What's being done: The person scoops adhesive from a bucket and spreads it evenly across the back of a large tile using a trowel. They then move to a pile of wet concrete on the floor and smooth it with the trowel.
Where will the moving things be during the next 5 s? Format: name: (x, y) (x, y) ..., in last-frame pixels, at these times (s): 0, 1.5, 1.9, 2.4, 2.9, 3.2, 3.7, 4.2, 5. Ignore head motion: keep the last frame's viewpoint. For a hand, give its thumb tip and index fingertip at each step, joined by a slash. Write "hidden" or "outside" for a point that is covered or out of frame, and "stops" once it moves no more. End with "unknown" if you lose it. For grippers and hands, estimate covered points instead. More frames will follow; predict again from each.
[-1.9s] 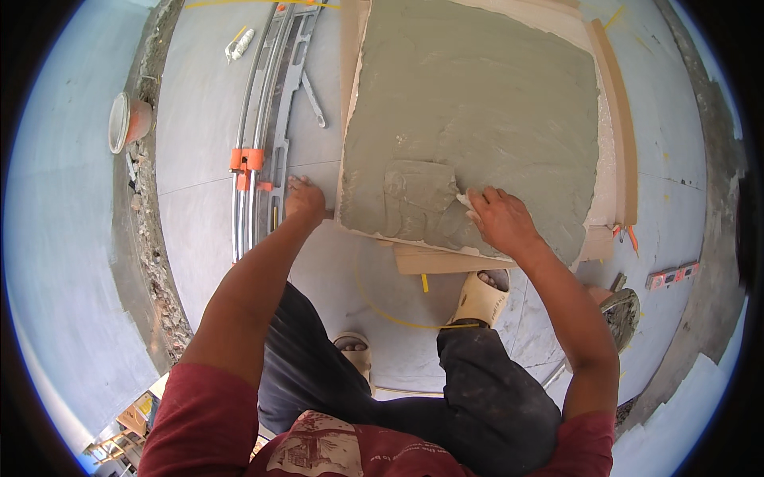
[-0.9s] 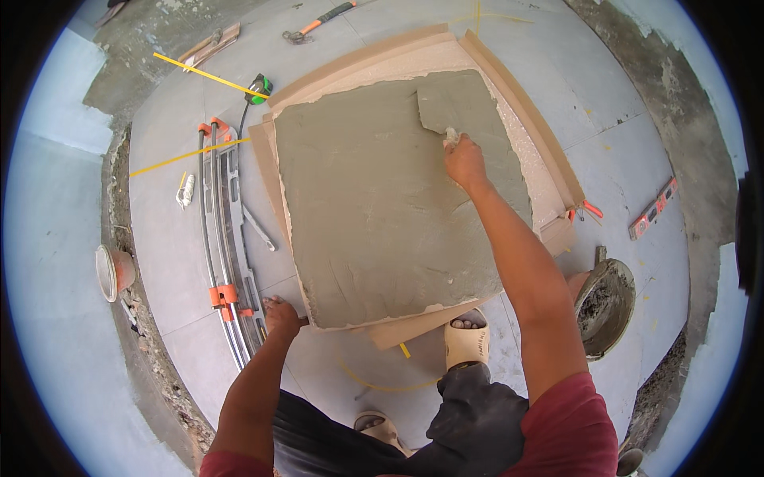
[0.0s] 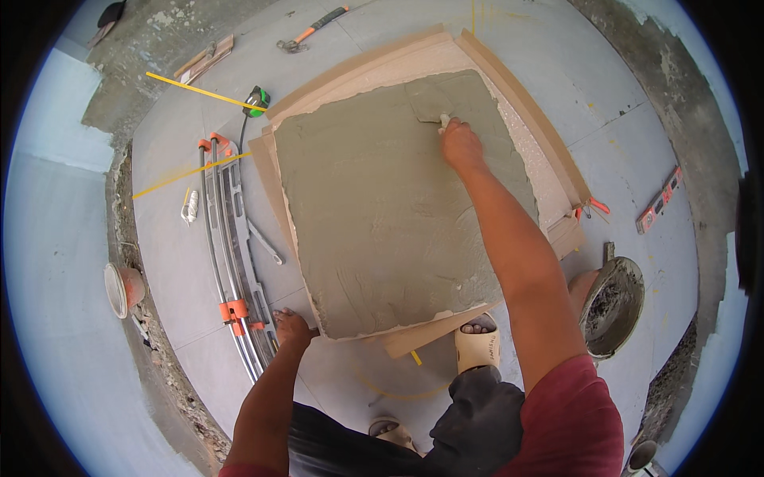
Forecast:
wooden-handled trowel: (434, 111) (609, 314) (618, 302) (462, 129) (432, 115) (423, 125) (374, 149) (390, 125) (474, 152)
left hand: (320, 334)/(280, 309) (301, 328)/(279, 313) (309, 330)/(280, 312) (314, 331)/(284, 314) (321, 334)/(284, 310) (316, 331)/(282, 309) (319, 333)/(280, 311) (309, 331)/(281, 311) (319, 332)/(280, 306)
right hand: (444, 133)/(454, 131) (614, 325)/(611, 341) (620, 339)/(615, 331) (481, 178)/(484, 154) (446, 142)/(454, 131) (434, 136)/(444, 133) (384, 155)/(397, 155) (394, 132)/(405, 146) (480, 169)/(491, 172)

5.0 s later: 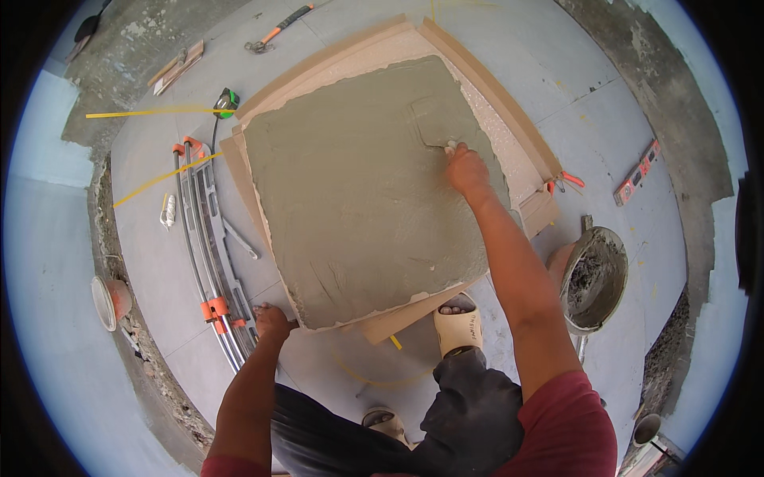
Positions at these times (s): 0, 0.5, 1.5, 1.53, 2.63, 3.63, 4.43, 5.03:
wooden-handled trowel: (441, 135) (420, 224) (585, 292) (585, 294) (469, 223) (430, 204) (459, 251) (422, 287)
right hand: (448, 151)/(460, 154) (440, 245)/(450, 242) (588, 315)/(592, 310) (589, 318)/(590, 314) (494, 239)/(498, 227) (439, 222)/(448, 227) (465, 276)/(473, 279) (445, 304)/(450, 287)

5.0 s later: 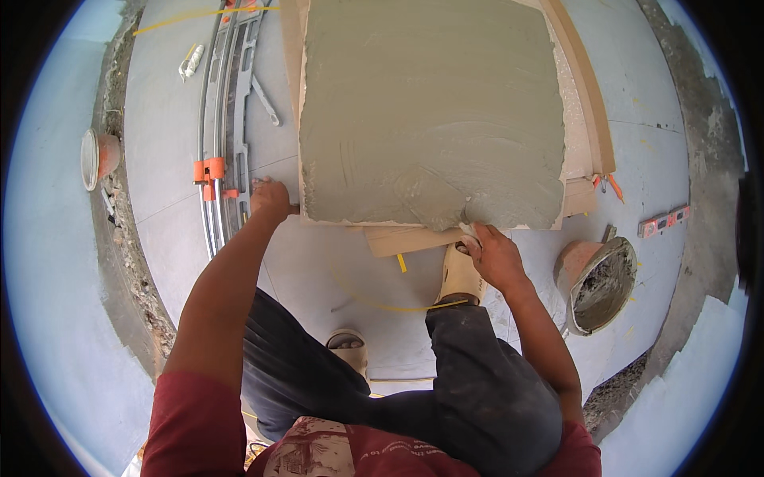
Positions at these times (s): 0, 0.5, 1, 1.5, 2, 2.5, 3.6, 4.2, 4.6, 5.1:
wooden-handled trowel: (448, 215) (529, 236) (516, 293) (607, 320) (588, 347) (592, 333) (573, 342) (571, 336) (590, 317) (598, 351)
left hand: (299, 216)/(267, 185) (289, 215)/(262, 190) (282, 213)/(260, 191) (277, 207)/(257, 190) stops
right hand: (466, 242)/(475, 227) (521, 267)/(530, 265) (516, 327)/(518, 326) (612, 344)/(593, 351) (592, 366)/(578, 376) (598, 354)/(579, 367) (554, 348)/(561, 351) (552, 346)/(562, 344) (566, 323)/(571, 328) (576, 370)/(585, 365)

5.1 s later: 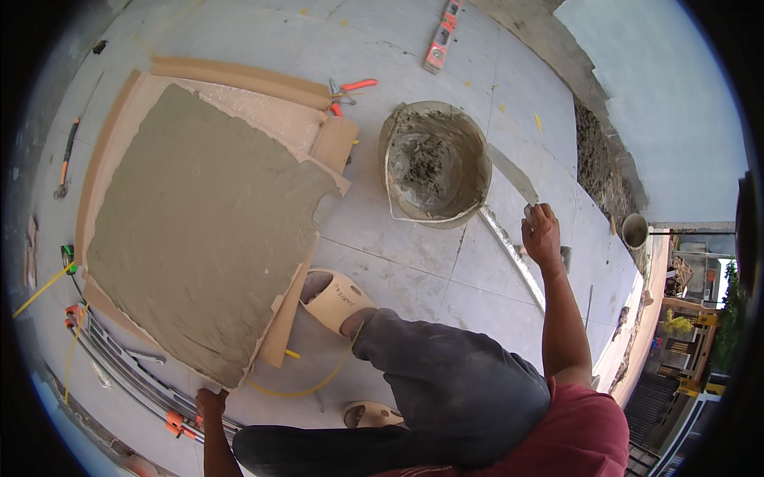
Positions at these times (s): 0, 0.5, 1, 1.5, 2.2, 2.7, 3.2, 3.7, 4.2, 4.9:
wooden-handled trowel: (523, 190) (517, 156) (510, 141) (267, 167) (207, 213) (174, 261) (264, 184) (167, 262) (243, 301) (482, 260)
left hand: (227, 392)/(208, 396) (230, 393)/(209, 397) (238, 388)/(211, 392) (241, 386)/(210, 389) (242, 386)/(215, 390) (239, 386)/(215, 389) (240, 384)/(211, 389) (237, 386)/(218, 387) (236, 387)/(214, 391) (222, 370)/(207, 378)
right hand: (527, 224)/(528, 212) (546, 158)/(544, 161) (537, 148)/(535, 136) (306, 175)/(294, 157) (213, 219)/(225, 227) (178, 258)/(192, 247) (267, 203)/(284, 199) (167, 264)/(188, 258) (272, 308)/(277, 291) (484, 306)/(490, 296)

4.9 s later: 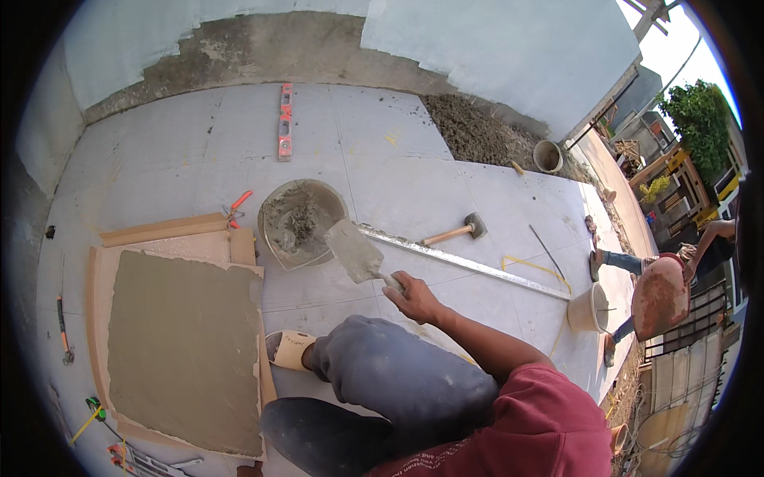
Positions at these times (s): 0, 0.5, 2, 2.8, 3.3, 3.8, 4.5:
wooden-handled trowel: (366, 262) (426, 213) (312, 229) stops
left hand: (259, 457)/(253, 472) (262, 458)/(249, 470) (389, 464)/(352, 466) (558, 184)/(513, 188) (577, 177)/(537, 183) (542, 157)/(518, 166) (491, 57)/(483, 49)
right hand: (386, 292)/(393, 284) (459, 245)/(452, 225) (564, 430)/(546, 442) (617, 275)/(609, 281) (594, 316)/(582, 307) (589, 192)/(592, 206) (552, 173)/(553, 177)

